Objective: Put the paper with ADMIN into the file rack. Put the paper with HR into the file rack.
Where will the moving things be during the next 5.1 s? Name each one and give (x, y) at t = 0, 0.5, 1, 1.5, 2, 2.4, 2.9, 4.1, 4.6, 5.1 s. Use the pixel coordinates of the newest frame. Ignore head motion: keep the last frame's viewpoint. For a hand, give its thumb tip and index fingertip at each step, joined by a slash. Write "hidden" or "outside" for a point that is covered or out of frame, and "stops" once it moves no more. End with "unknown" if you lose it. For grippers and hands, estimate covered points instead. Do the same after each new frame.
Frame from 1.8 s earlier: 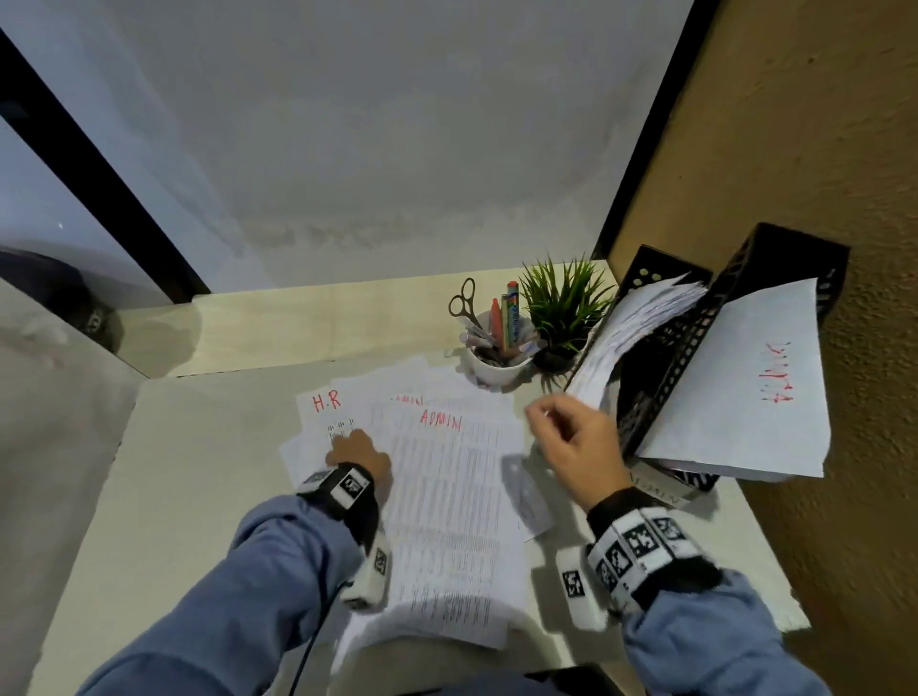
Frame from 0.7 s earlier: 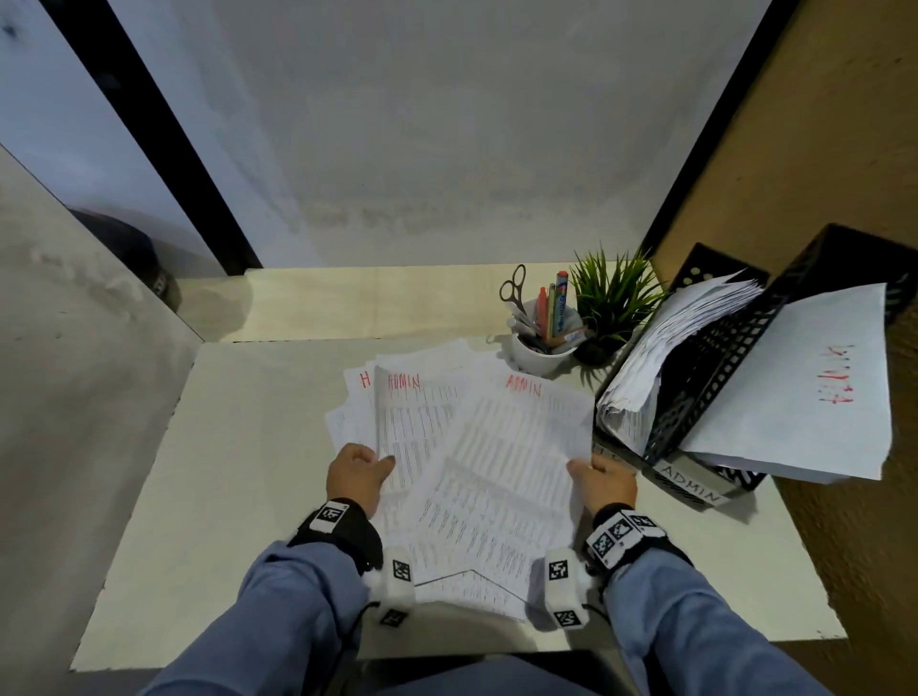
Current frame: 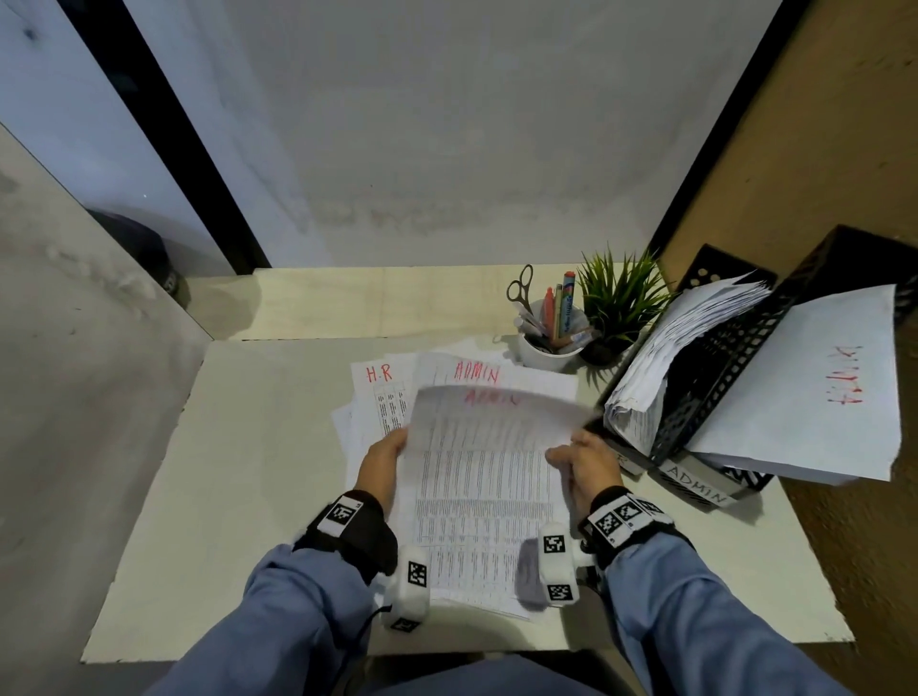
white sheets marked ADMIN: (485, 495) (488, 398) (565, 333) outside outside (876, 340) (825, 362) (814, 376) stops
white sheets marked HR: (382, 402) (382, 402) (382, 402) (382, 402) (382, 402) (382, 402) (382, 402) (444, 445) (466, 466) (490, 497)
stack of ADMIN documents: (810, 387) (810, 387) (810, 387) (804, 435) (827, 431) (850, 428) hidden hidden hidden hidden
left hand: (418, 428)/(431, 442) (438, 386)/(432, 376) (510, 368)/(505, 406) (747, 382)/(805, 315) (749, 426)/(794, 360) (737, 440)/(761, 386) (739, 438)/(753, 389) (381, 480)/(375, 462) (406, 502)/(398, 486) (394, 481)/(393, 468)
right hand: (547, 462)/(557, 438) (556, 392)/(560, 375) (661, 377)/(663, 357) (811, 438)/(822, 427) outside/(898, 390) (899, 378)/(903, 371) (849, 401)/(868, 372) (511, 499)/(509, 481) (513, 452)/(526, 460) (568, 504)/(564, 495)

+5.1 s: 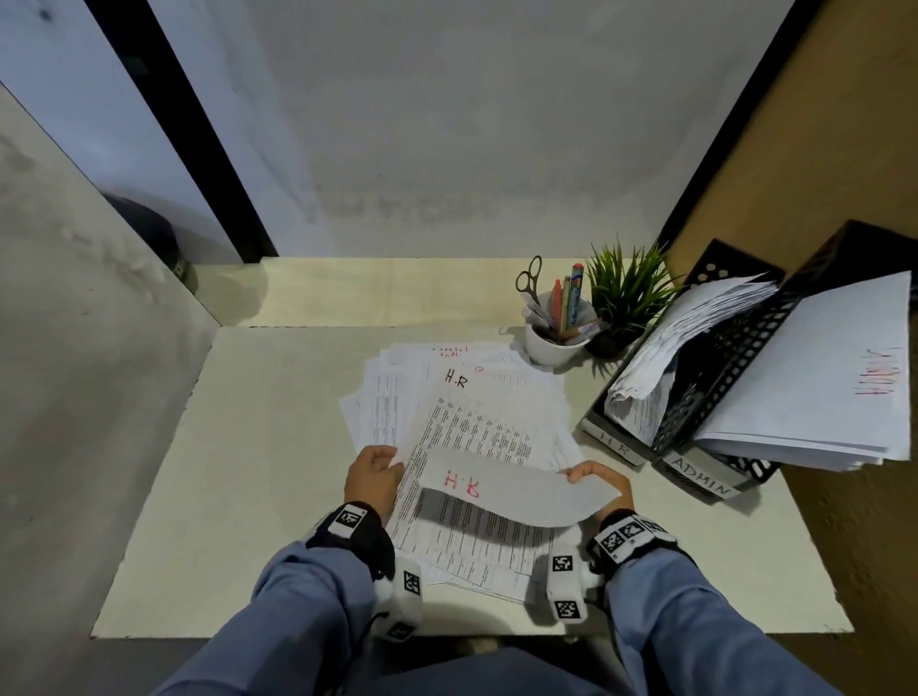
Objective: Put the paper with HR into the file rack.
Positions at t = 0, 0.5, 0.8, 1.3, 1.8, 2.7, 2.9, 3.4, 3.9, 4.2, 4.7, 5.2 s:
white sheets marked HR: (495, 485) (500, 486) (501, 481) (514, 489) (521, 489) (495, 373) (498, 402) (488, 396) (598, 278) (680, 280) (751, 291) (757, 286)
thick stack of curled HR documents: (670, 337) (670, 337) (670, 337) (670, 337) (670, 337) (670, 337) (670, 337) (670, 337) (700, 321) (725, 313) (733, 354) (745, 341)
left hand: (400, 467)/(399, 454) (401, 490)/(421, 477) (402, 481)/(408, 472) (410, 452)/(414, 447) (402, 442)/(423, 435) (446, 381)/(431, 359) (455, 418)/(446, 400) (443, 422)/(436, 406) (531, 249)/(533, 270) (642, 210)/(642, 222) (727, 219)/(726, 228) (724, 232)/(732, 237)
right hand: (573, 492)/(570, 483) (555, 483)/(550, 470) (542, 477)/(539, 458) (560, 483)/(560, 458) (571, 496)/(561, 454) (552, 389)/(583, 337) (529, 428)/(537, 412) (540, 429)/(533, 418) (648, 353)/(666, 358) (699, 349)/(701, 335) (750, 323)/(745, 314) (774, 299)/(758, 275)

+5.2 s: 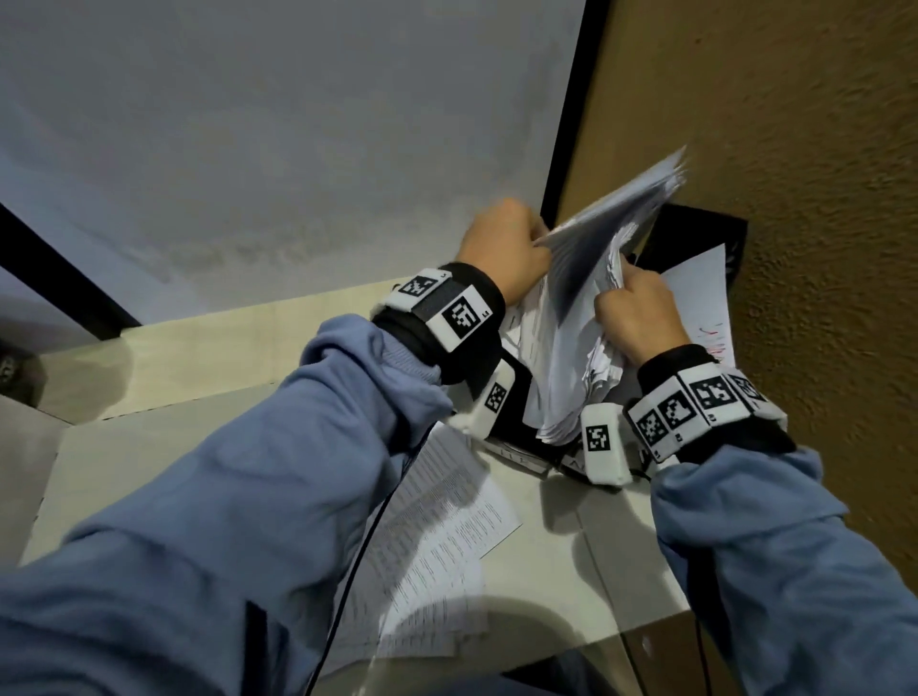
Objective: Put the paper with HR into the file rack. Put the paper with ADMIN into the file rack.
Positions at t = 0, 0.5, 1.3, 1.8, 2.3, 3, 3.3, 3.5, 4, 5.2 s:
white sheets marked HR: (577, 294) (556, 290) hidden hidden hidden hidden hidden hidden hidden hidden
white sheets marked ADMIN: (438, 524) (438, 524) (438, 524) (349, 529) (326, 519) (346, 551) (343, 567) (353, 579) (348, 554) (364, 552)
thick stack of curled HR documents: (600, 337) (581, 285) (539, 338) stops
left hand: (538, 244)/(550, 246) (540, 306)/(541, 306) (316, 510)/(286, 501) (323, 515)/(322, 505) (319, 507)/(310, 488) (286, 517)/(298, 490) (304, 538)/(313, 528) (254, 532)/(243, 514) (265, 525)/(285, 507) (304, 532)/(316, 532)
right hand: (605, 298)/(591, 274) (540, 349)/(562, 305) (459, 485)/(479, 463) (444, 483)/(457, 452) (435, 480)/(451, 445) (462, 509)/(453, 485) (448, 503)/(438, 498) (452, 516)/(440, 506) (451, 503)/(436, 500) (462, 513)/(445, 503)

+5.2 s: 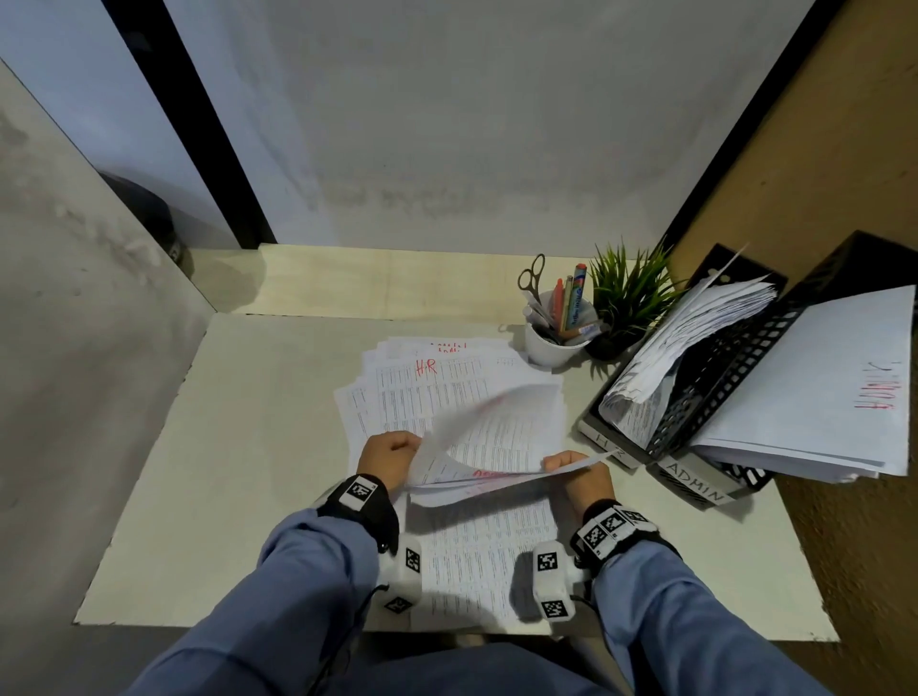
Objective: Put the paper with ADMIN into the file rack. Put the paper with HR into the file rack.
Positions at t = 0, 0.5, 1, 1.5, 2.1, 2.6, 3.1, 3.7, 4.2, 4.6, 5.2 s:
white sheets marked ADMIN: (821, 382) (821, 382) (821, 382) (821, 382) (818, 414) hidden hidden hidden hidden hidden hidden
white sheets marked ADMIN: (485, 481) (475, 443) (490, 396) (525, 398) outside outside (819, 363) (818, 387) stops
white sheets marked HR: (430, 395) (430, 395) (430, 395) (430, 395) (430, 395) (430, 395) (430, 395) (430, 395) (430, 395) (445, 456) (458, 476)
left hand: (410, 454)/(424, 457) (421, 383)/(421, 386) (455, 416)/(439, 397) (487, 413)/(494, 398) (810, 368)/(883, 314) (777, 421)/(822, 371) (743, 448)/(748, 415) (415, 453)/(399, 439) (416, 465)/(399, 456) (395, 452)/(359, 433) (378, 456)/(406, 447)
right hand: (554, 481)/(546, 466) (529, 436)/(526, 426) (527, 430)/(529, 417) (582, 427)/(581, 415) (810, 429)/(826, 432) outside (843, 408)/(848, 367) (597, 427)/(576, 410) (519, 486)/(525, 481) (510, 502)/(500, 489) (516, 477)/(508, 474)

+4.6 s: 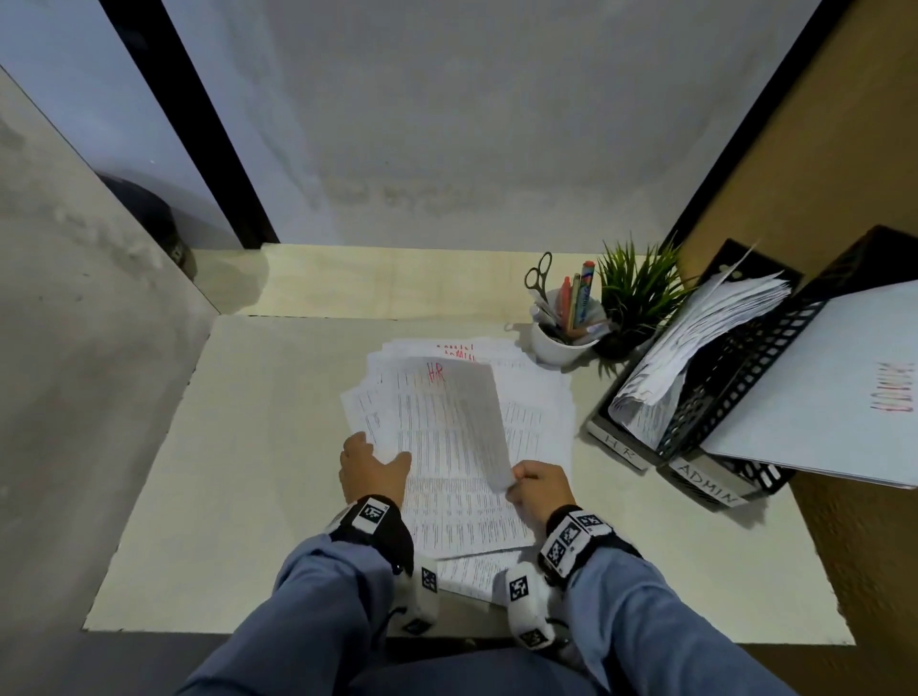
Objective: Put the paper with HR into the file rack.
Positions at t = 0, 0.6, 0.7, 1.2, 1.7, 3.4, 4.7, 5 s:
white sheets marked HR: (452, 459) (465, 480) (472, 491) (475, 480) (487, 461) (488, 472) (501, 350) (469, 395)
left hand: (402, 455)/(365, 436) (384, 459)/(412, 450) (378, 461)/(406, 447) (409, 441)/(405, 441) (414, 439)/(395, 442) (375, 415)/(388, 401) (443, 349)/(421, 322) (429, 414)/(422, 403)
right hand: (519, 505)/(508, 492) (524, 480)/(516, 477) (527, 490)/(522, 485) (541, 475)/(541, 467) (533, 472)/(536, 447) (563, 443)/(564, 452) (537, 379)/(562, 360) (519, 438)/(521, 429)

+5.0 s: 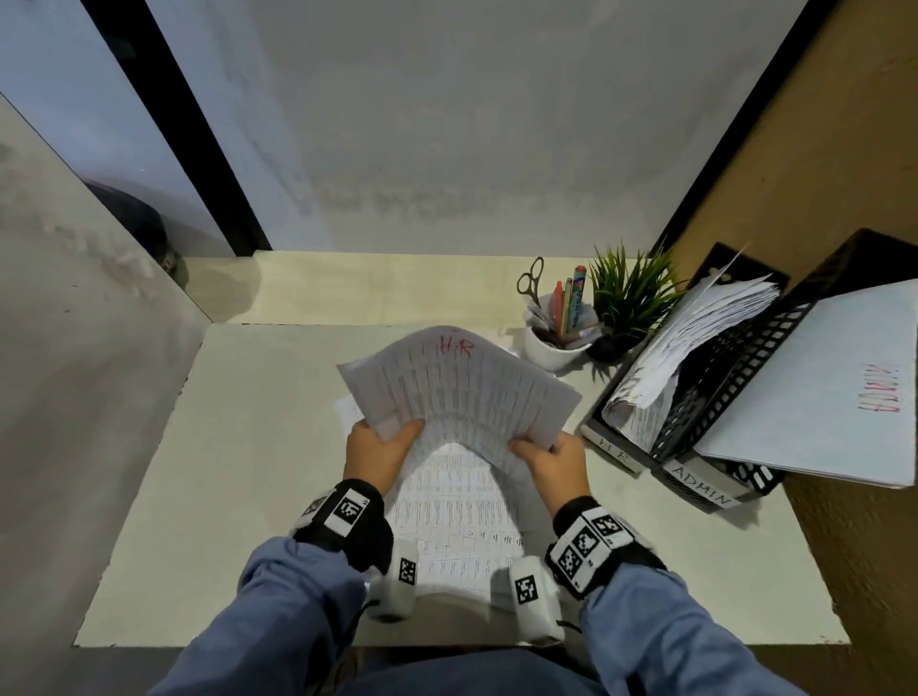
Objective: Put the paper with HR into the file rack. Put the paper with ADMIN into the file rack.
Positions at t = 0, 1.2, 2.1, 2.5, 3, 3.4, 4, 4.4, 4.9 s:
white sheets marked HR: (462, 402) (750, 297) hidden hidden hidden hidden hidden hidden hidden
white sheets marked ADMIN: (452, 509) (452, 509) (452, 509) (452, 509) (462, 480) (469, 503) (468, 520) (477, 509) (481, 500)
thick stack of curled HR documents: (670, 342) (706, 362) (673, 337) stops
left hand: (423, 421)/(416, 410) (711, 265)/(707, 267) (399, 454)/(387, 441) (395, 468)/(380, 455) (369, 479)/(393, 476) (359, 475)/(381, 457) (387, 453)/(390, 439) (365, 473)/(384, 472) (401, 451)/(398, 464)
right hand: (513, 443)/(515, 435) (747, 333)/(733, 336) (605, 454)/(592, 481) (511, 480)/(524, 469) (511, 487)/(529, 465) (541, 486)/(537, 473) (538, 508)/(532, 493) (542, 494)/(544, 470) (544, 495)/(551, 477)

